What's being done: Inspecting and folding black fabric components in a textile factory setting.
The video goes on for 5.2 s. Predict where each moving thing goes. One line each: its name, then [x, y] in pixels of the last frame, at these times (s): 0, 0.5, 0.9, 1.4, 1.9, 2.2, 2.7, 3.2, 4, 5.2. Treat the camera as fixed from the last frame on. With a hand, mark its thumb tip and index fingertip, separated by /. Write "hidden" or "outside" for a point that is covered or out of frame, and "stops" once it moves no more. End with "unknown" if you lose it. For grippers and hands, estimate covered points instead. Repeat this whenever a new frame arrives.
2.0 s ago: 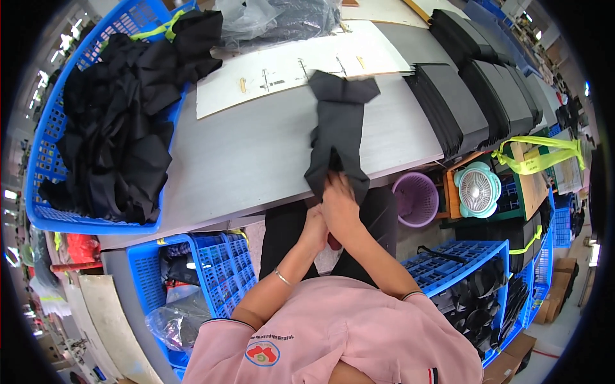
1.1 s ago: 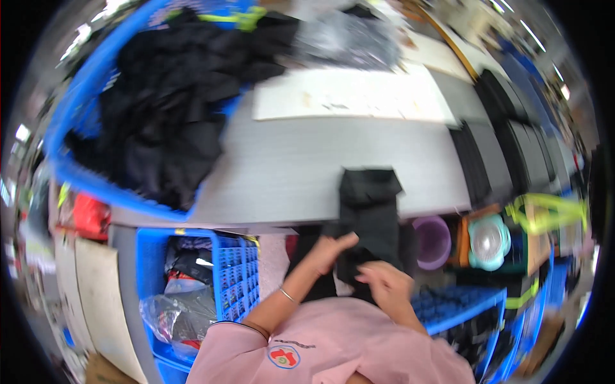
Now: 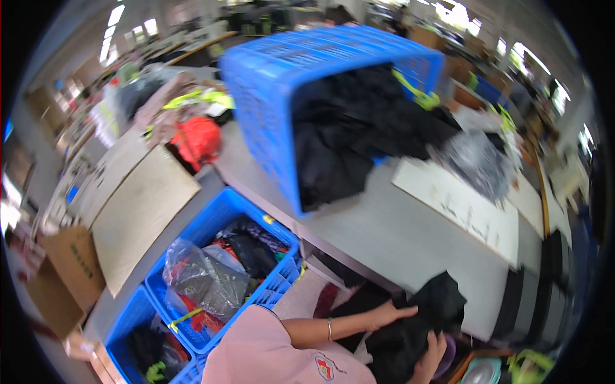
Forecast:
black fabric pouch with loop: [415, 331] [422, 349] [432, 362] [433, 372] [436, 361] [440, 318] [425, 301] [426, 302] [426, 321] hidden
left hand: [418, 308]/[421, 303] [422, 333]/[422, 330] [435, 354]/[435, 348] [436, 363]/[435, 352] [439, 364]/[444, 347] [440, 322]/[442, 308] [433, 300]/[442, 294] [427, 305]/[441, 294] [441, 301]/[451, 289] [422, 286]/[429, 277]
right hand: [428, 331]/[435, 319] [433, 354]/[438, 352] [430, 369]/[433, 364] outside/[439, 375] [440, 363]/[443, 357] [450, 320]/[453, 319] [432, 302]/[443, 308] [402, 346]/[404, 335] [417, 342]/[421, 339] outside

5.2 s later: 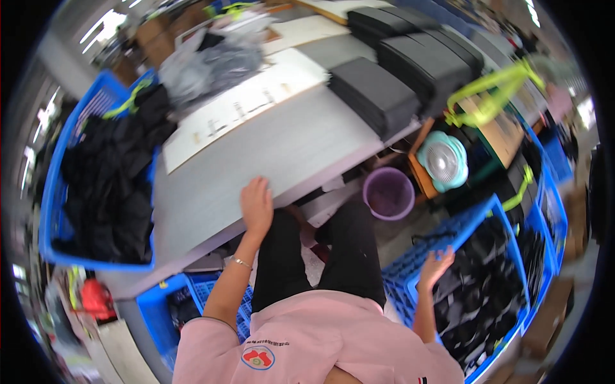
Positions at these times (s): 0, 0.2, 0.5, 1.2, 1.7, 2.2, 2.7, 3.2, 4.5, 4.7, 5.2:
black fabric pouch with loop: hidden hidden hidden [177, 152] [270, 177] [318, 202] [335, 223] [331, 198] [296, 211] [279, 242] [309, 268]
crumpled black fabric piece: hidden hidden hidden [142, 161] [187, 166] stops
left hand: [268, 193]/[265, 181] [263, 193]/[258, 182] [198, 170]/[191, 163] [178, 158]/[169, 156] [284, 218]/[289, 201] [347, 267]/[347, 239] [295, 202]/[293, 201] [334, 246]/[317, 223] [291, 205]/[291, 203] [252, 197]/[262, 201] [323, 242]/[338, 238]
right hand: [433, 255]/[449, 248] [354, 244]/[359, 225] [348, 245]/[347, 230] [319, 233]/[314, 220] [281, 221]/[279, 219] [295, 180]/[296, 178] [312, 210]/[311, 194] [313, 198]/[315, 191] [319, 207]/[315, 191] [313, 218]/[302, 219] [275, 255]/[281, 257]

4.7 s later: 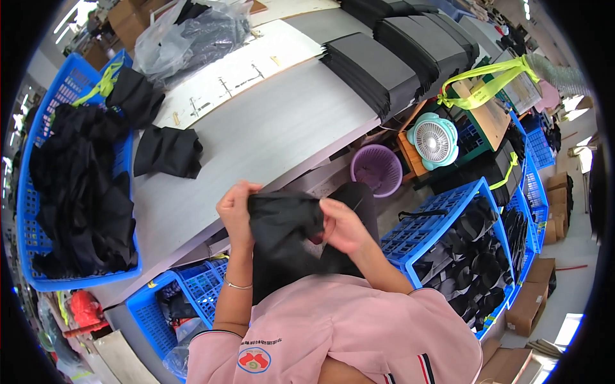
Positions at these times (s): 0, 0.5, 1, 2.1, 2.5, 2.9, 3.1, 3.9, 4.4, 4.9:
black fabric pouch with loop: [285, 233] [316, 257] [265, 241] [264, 228] [250, 212] [253, 146] [255, 148] [272, 151] [265, 140] [264, 131]
left hand: [250, 183]/[261, 187] [329, 228]/[342, 222] [242, 167]/[250, 153] [264, 215]/[271, 204] [231, 202]/[239, 194] [254, 193]/[254, 180] [224, 189]/[217, 179] [269, 167]/[268, 159] [259, 167]/[260, 159] [250, 152]/[244, 148]
right hand: [319, 204]/[306, 205] [276, 244]/[282, 246] [309, 228]/[305, 227] [303, 208]/[308, 181] [312, 210]/[316, 208] [300, 109]/[299, 106] [311, 158]/[307, 153] [306, 158]/[290, 157] [258, 186]/[265, 180] [309, 138]/[316, 132]

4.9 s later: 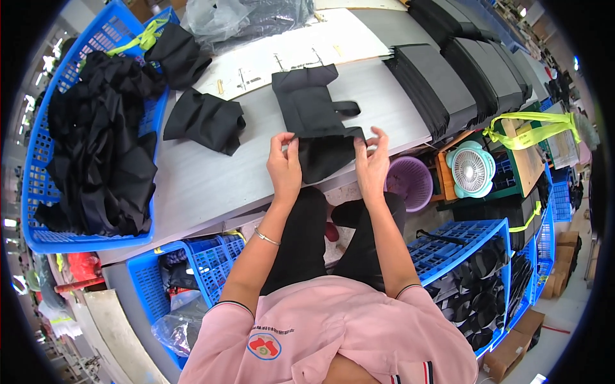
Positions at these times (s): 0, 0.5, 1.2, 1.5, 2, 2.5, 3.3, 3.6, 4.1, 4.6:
black fabric pouch with loop: [316, 122] [313, 114] [312, 116] [312, 116] [312, 116] [313, 117] [373, 151] [380, 159] [373, 162] [364, 151]
dark gray stiff insert panel: hidden [436, 76] [392, 152] [379, 207] [360, 223] [341, 203] hidden hidden hidden hidden
left hand: [297, 141]/[291, 135] [278, 143]/[275, 125] [344, 194]/[358, 191] [357, 208]/[385, 213] [369, 220]/[372, 202] [301, 162]/[297, 146] [351, 224]/[347, 183] [347, 217]/[358, 188] [339, 224]/[358, 206] [325, 216]/[325, 195]
right hand: [361, 141]/[369, 136] [365, 139]/[379, 108] [398, 190]/[398, 181] [374, 243]/[374, 235] [379, 253]/[390, 240] [351, 212]/[352, 192] [377, 169]/[363, 160] [380, 177]/[366, 166] [374, 178]/[364, 165] [362, 176]/[356, 162]

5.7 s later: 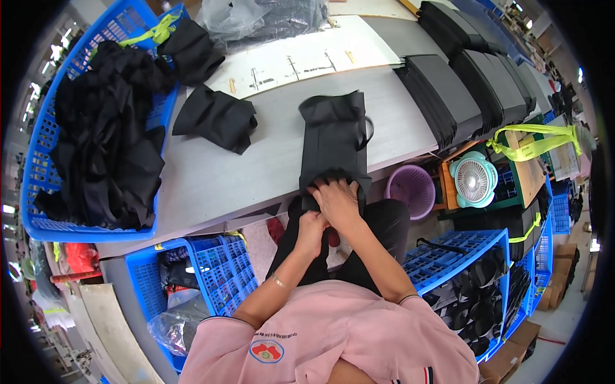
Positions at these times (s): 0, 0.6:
black fabric pouch with loop: [334, 149] [326, 169]
left hand: [327, 211]/[330, 209] [289, 201]/[293, 194]
right hand: [314, 196]/[317, 185] [312, 224]/[315, 215]

